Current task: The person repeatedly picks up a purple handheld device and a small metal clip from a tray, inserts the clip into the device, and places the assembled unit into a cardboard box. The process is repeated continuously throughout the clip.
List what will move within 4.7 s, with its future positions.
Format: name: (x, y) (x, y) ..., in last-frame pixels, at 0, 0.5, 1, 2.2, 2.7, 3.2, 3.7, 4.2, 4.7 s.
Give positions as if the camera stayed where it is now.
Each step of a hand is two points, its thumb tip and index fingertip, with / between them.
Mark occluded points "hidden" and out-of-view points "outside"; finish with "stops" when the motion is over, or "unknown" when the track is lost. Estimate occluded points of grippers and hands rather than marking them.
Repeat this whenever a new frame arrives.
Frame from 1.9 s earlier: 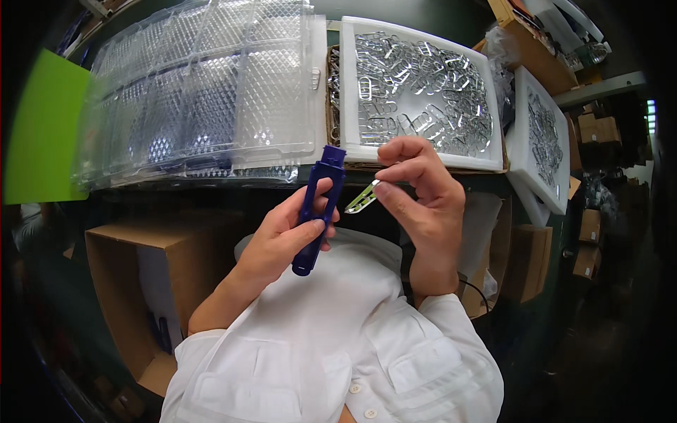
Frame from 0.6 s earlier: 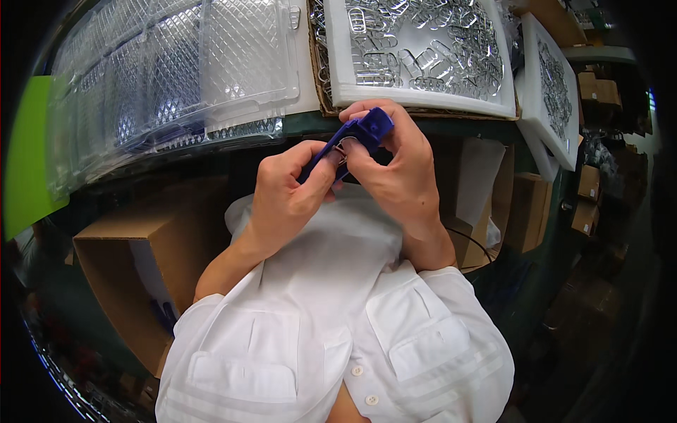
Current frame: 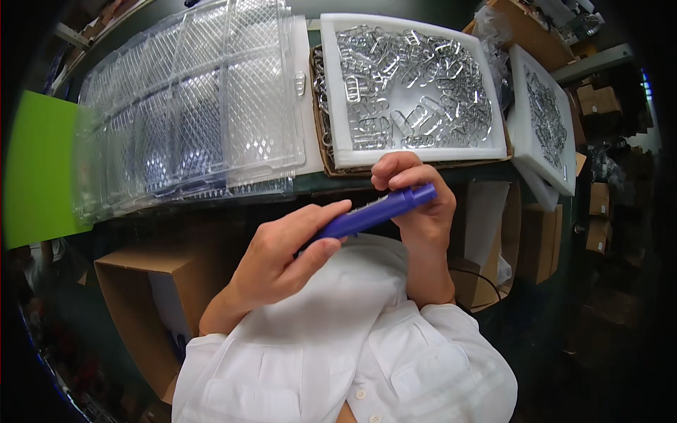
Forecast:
purple plastic device housing: (366, 217) (374, 210) outside hidden hidden outside outside hidden hidden
purple plastic device housing: hidden hidden hidden (189, 343) (184, 306) (189, 305) (165, 316) (311, 188) (343, 204)
small silver metal clip: (369, 204) (389, 206) outside hidden hidden hidden hidden hidden hidden
small silver metal clip: hidden hidden hidden hidden hidden (450, 117) (448, 146) (380, 204) (342, 203)
left hand: (340, 246)/(344, 203) (350, 240)/(353, 202) outside (194, 351)/(183, 344) (185, 317)/(180, 307) (196, 304)/(184, 303) (166, 316)/(158, 310) (309, 211)/(314, 182) (335, 230)/(345, 199)
right hand: (382, 210)/(391, 174) (395, 199)/(402, 159) (432, 190)/(439, 173) (436, 65)/(432, 52) (430, 68)/(428, 57) (458, 117)/(458, 113) (463, 146)/(465, 137) (395, 197)/(404, 177) (358, 190)/(363, 188)

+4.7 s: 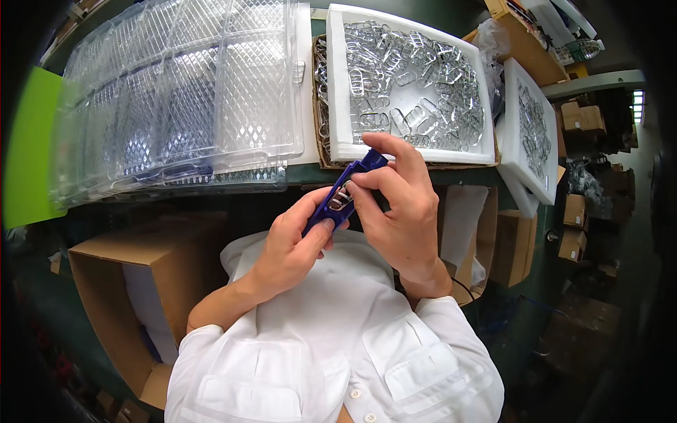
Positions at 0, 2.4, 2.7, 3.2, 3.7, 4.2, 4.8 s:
small silver metal clip: (341, 197) (351, 193) (358, 198) (362, 198) (346, 196) (342, 198) (338, 196)
left hand: (329, 224)/(340, 193) (347, 208)/(349, 198) (350, 217)/(353, 208) (346, 218)/(343, 195) (344, 230)/(344, 194) (336, 220)/(346, 192) (333, 210)/(339, 187)
right hand: (358, 184)/(364, 182) (378, 177)/(405, 161) (361, 200)/(380, 182) (372, 203)/(381, 192) (365, 192)/(371, 186) (359, 188)/(366, 185) (352, 184)/(369, 172)

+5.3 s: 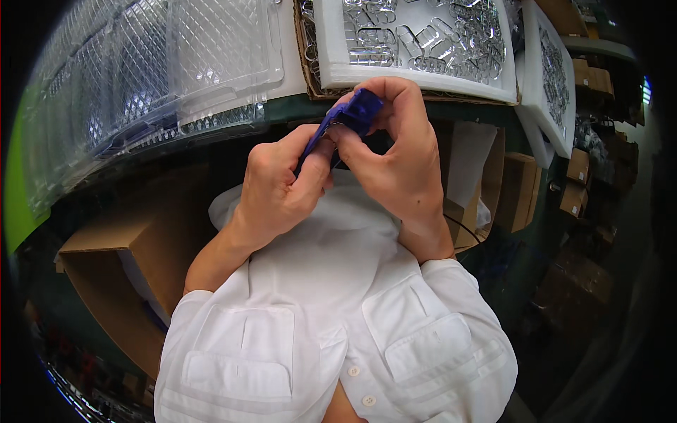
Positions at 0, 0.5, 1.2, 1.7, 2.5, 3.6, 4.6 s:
purple plastic device housing: (333, 130) (367, 147) (390, 161) (429, 141) hidden hidden hidden
small silver metal clip: (332, 129) (358, 138) (403, 155) (435, 137) hidden hidden hidden
left hand: (318, 145)/(333, 150) (330, 185)/(346, 135) (367, 212)/(377, 160) (391, 188)/(421, 137) unknown
right hand: (336, 128)/(361, 92) (381, 129)/(416, 93) (416, 132)/(451, 118) (444, 120)/(483, 115) (469, 128)/(481, 122) outside (463, 36)/(458, 21)

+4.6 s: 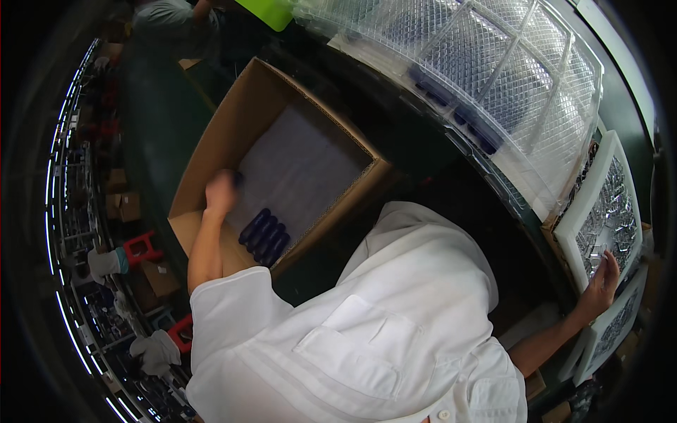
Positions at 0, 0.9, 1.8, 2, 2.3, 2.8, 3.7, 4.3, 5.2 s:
purple plastic device housing: (235, 179) (333, 159) (450, 226) (478, 254) (478, 265) (479, 266) (487, 246) (489, 266) outside
small silver metal clip: hidden (590, 269) (569, 283) (562, 287) (553, 291) (543, 283) (536, 272) (561, 297) hidden
left hand: (230, 189)/(229, 175) (335, 141)/(323, 141) (535, 249)/(534, 244) (549, 274)/(546, 268) (515, 290)/(539, 278) (513, 281)/(534, 278) (530, 272)/(530, 275) (527, 297)/(571, 279) unknown
right hand: (605, 263)/(610, 253) (592, 276)/(597, 269) (575, 284)/(587, 279) (568, 289)/(577, 286) (558, 295)/(568, 291) (552, 285)/(561, 285) (544, 271)/(558, 267) (562, 300)/(587, 289) (579, 311)/(588, 309)

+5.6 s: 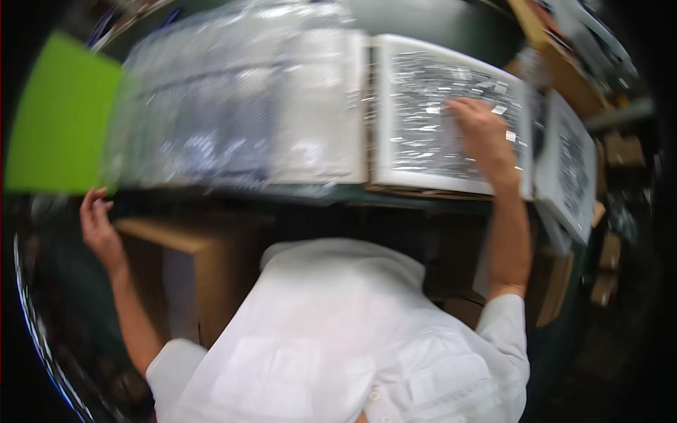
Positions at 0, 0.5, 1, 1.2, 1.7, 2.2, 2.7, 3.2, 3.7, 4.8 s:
purple plastic device housing: hidden (212, 334) (192, 324) (194, 290) (190, 295) (141, 289) (318, 210) (378, 194) (391, 209) (399, 216)
small silver metal clip: hidden hidden hidden (489, 147) (483, 179) (452, 183) (443, 224) (458, 218) (434, 223) (395, 198)
left hand: (100, 195)/(99, 181) (208, 336)/(200, 329) (190, 332)/(190, 326) (180, 296)/(184, 293) (192, 285)/(184, 287) (134, 288)/(136, 274) (334, 247)/(336, 202) (378, 212)/(393, 202) (376, 233)/(403, 201) (380, 217)/(397, 198)
right hand: (465, 119)/(456, 104) (481, 113)/(475, 101) (515, 132)/(511, 119) (501, 149)/(498, 131) (489, 181)/(496, 166) (466, 181)/(466, 174) (454, 221)/(457, 213) (472, 216)/(476, 208) (451, 216)/(461, 205) (405, 187)/(430, 153)

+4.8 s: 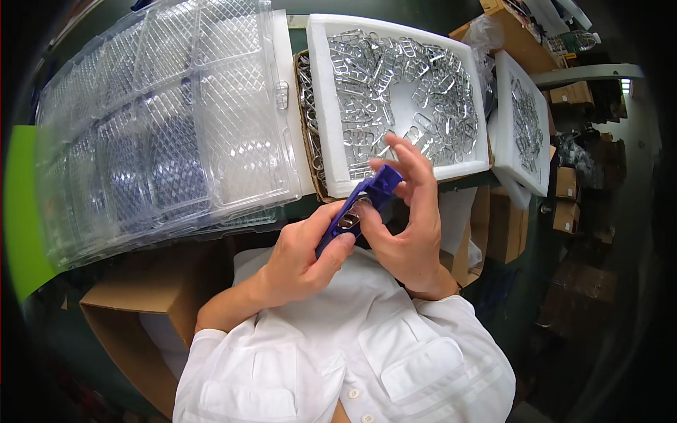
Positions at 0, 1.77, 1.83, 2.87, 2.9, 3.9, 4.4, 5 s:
purple plastic device housing: (354, 213) outside outside outside outside outside outside hidden
purple plastic device housing: hidden hidden hidden (204, 366) (207, 362) (175, 325) (176, 314) (183, 359)
small silver metal clip: hidden hidden hidden hidden hidden (444, 128) (449, 149) (418, 180)
left hand: (340, 236)/(353, 208) (336, 23)/outside outside (189, 360)/(183, 357) (200, 360)/(194, 357) (183, 333)/(183, 328) (173, 316)/(169, 319) (181, 372)/(174, 335)
right hand: (362, 201)/(385, 161) (445, 182)/(454, 162) (446, 183)/(454, 167) (433, 127)/(431, 121) (436, 122)/(433, 115) (452, 128)/(449, 108) (456, 150)/(455, 129) (432, 173)/(432, 155)

